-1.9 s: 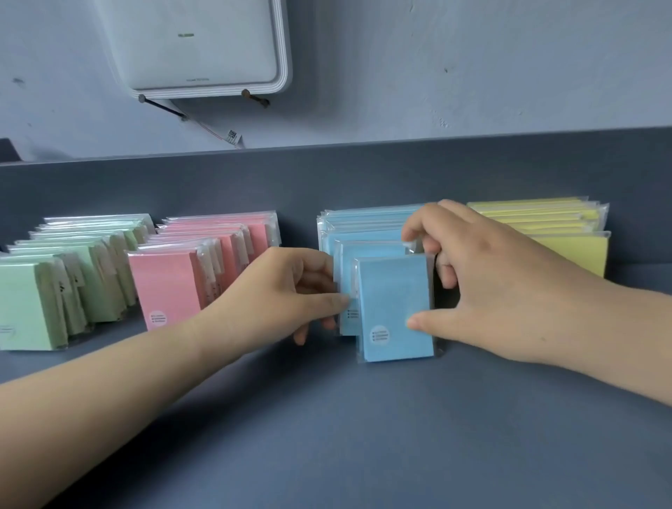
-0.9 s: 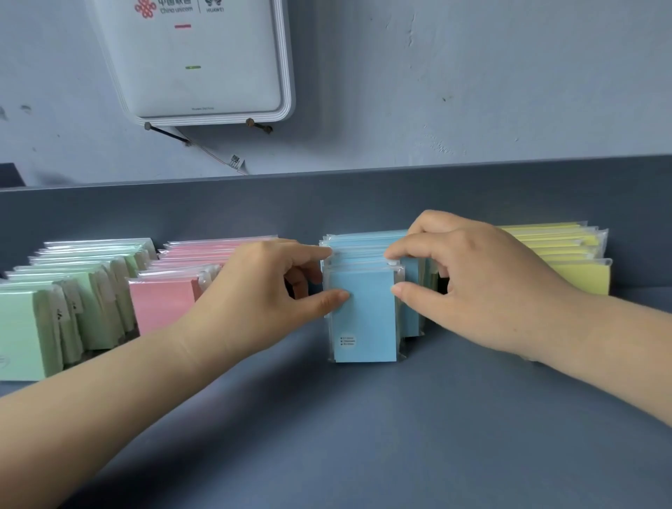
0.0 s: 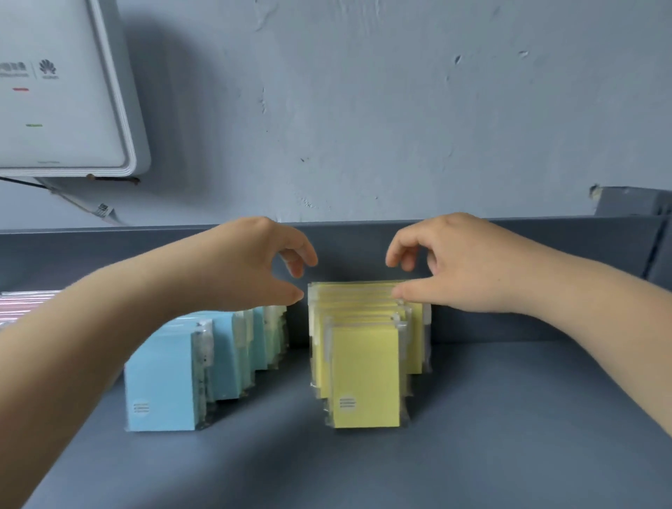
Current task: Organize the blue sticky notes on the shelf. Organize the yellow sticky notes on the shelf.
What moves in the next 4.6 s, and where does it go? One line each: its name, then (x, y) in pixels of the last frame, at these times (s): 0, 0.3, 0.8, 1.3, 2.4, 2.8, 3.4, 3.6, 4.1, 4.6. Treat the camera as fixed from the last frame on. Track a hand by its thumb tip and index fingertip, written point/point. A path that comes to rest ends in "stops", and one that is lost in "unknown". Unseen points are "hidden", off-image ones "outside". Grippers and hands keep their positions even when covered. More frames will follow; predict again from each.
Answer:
small yellow sticky note pack: (365, 376) (365, 376) (365, 376) (365, 376) (365, 376) (370, 382) (368, 470) (368, 470) (374, 491) (364, 375)
left hand: (304, 288)/(325, 266) (306, 312)/(331, 282) (328, 314)/(332, 282) (327, 342)/(339, 301) (329, 331)/(331, 304) (369, 370)/(369, 310) (337, 358)/(322, 326) (335, 411)/(317, 382) outside/(340, 422) (341, 387)/(330, 325)
right hand: (389, 290)/(382, 270) (421, 313)/(412, 273) (411, 301)/(405, 284) (402, 341)/(394, 303) (402, 324)/(384, 300) (381, 391)/(374, 328) (371, 393)/(394, 339) (393, 444)/(408, 389) outside/(385, 432) (375, 380)/(403, 317)

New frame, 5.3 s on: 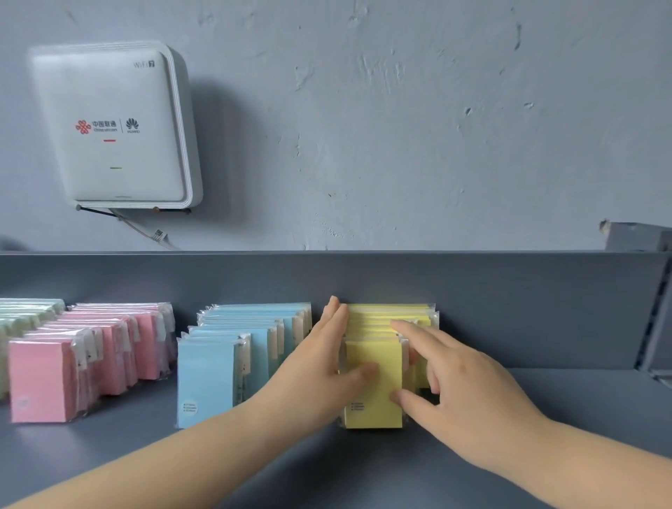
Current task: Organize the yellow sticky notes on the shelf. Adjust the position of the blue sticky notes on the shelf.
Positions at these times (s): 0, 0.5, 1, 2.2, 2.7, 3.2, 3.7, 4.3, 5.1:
small yellow sticky note pack: (375, 383) (369, 386) (370, 388) (381, 369) stops
left hand: (375, 352)/(351, 286) (378, 356)/(354, 283) (386, 366)/(363, 287) (221, 324)/(221, 256) (221, 366)/(203, 294) (220, 372)/(209, 300) (228, 350)/(212, 286) (211, 414)/(234, 338) (225, 352)/(198, 286)
right hand: (379, 384)/(374, 302) (393, 382)/(388, 333) (395, 395)/(379, 338) (311, 374)/(324, 318) (194, 379)/(227, 299) (207, 371)/(234, 301) (210, 373)/(242, 299) (216, 372)/(245, 299) (220, 370)/(248, 311)

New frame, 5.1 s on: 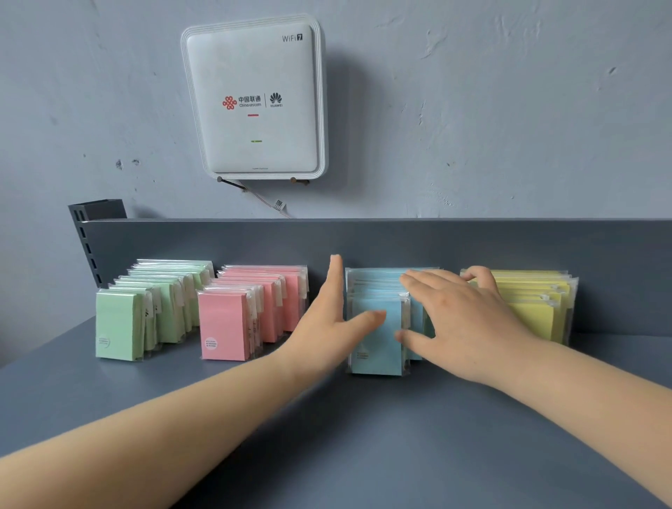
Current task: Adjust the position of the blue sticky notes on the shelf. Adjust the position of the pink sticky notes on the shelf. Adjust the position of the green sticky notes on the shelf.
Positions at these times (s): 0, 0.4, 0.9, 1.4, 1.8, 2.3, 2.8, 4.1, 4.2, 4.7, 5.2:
small blue sticky note pack: (377, 338) (377, 338) (360, 337) (360, 337) (360, 337) (360, 337) (360, 337) (355, 337) (370, 337) (374, 334) (376, 330)
pink sticky note packs: (224, 326) (224, 326) (224, 326) (224, 326) (212, 326) (225, 323) (220, 325) (222, 336) (224, 338) (227, 328) (197, 315)
left hand: (379, 308)/(339, 250) (383, 293)/(345, 249) (343, 279)/(317, 219) (236, 305)/(226, 233) (211, 332)/(214, 286) (221, 328)/(217, 259) (238, 332)/(219, 258) (247, 308)/(257, 239) (249, 312)/(263, 250) (250, 321)/(263, 255) (148, 293)/(151, 225)
right hand: (383, 322)/(391, 272) (384, 321)/(389, 267) (370, 316)/(376, 240) (290, 344)/(310, 291) (220, 331)/(246, 272) (239, 329)/(266, 265) (230, 335)/(237, 267) (320, 338)/(321, 253) (346, 353)/(346, 271) (352, 345)/(360, 271) (194, 330)/(203, 266)

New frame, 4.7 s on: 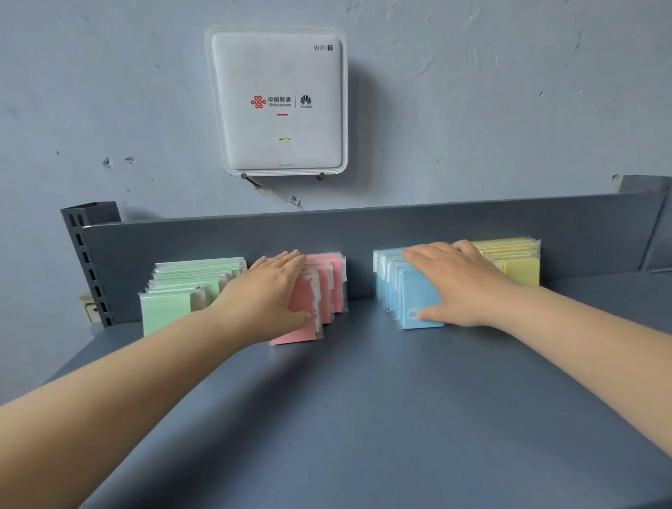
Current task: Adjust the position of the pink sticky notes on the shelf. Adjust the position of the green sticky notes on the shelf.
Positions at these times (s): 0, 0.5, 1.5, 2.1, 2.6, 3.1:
pink sticky note packs: (300, 310) (281, 299) stops
green sticky note packs: (166, 313) (166, 313) (164, 327) (167, 329) (173, 323) (172, 322)
left hand: (315, 302)/(311, 243) (213, 288)/(197, 221) (187, 331)/(172, 282) (191, 332)/(184, 288) (193, 328)/(164, 263) (180, 329)/(166, 270)
right hand: (405, 309)/(397, 249) (277, 314)/(267, 256) (171, 332)/(193, 272) (174, 334)/(184, 264) (174, 326)/(187, 266) (172, 329)/(176, 265)

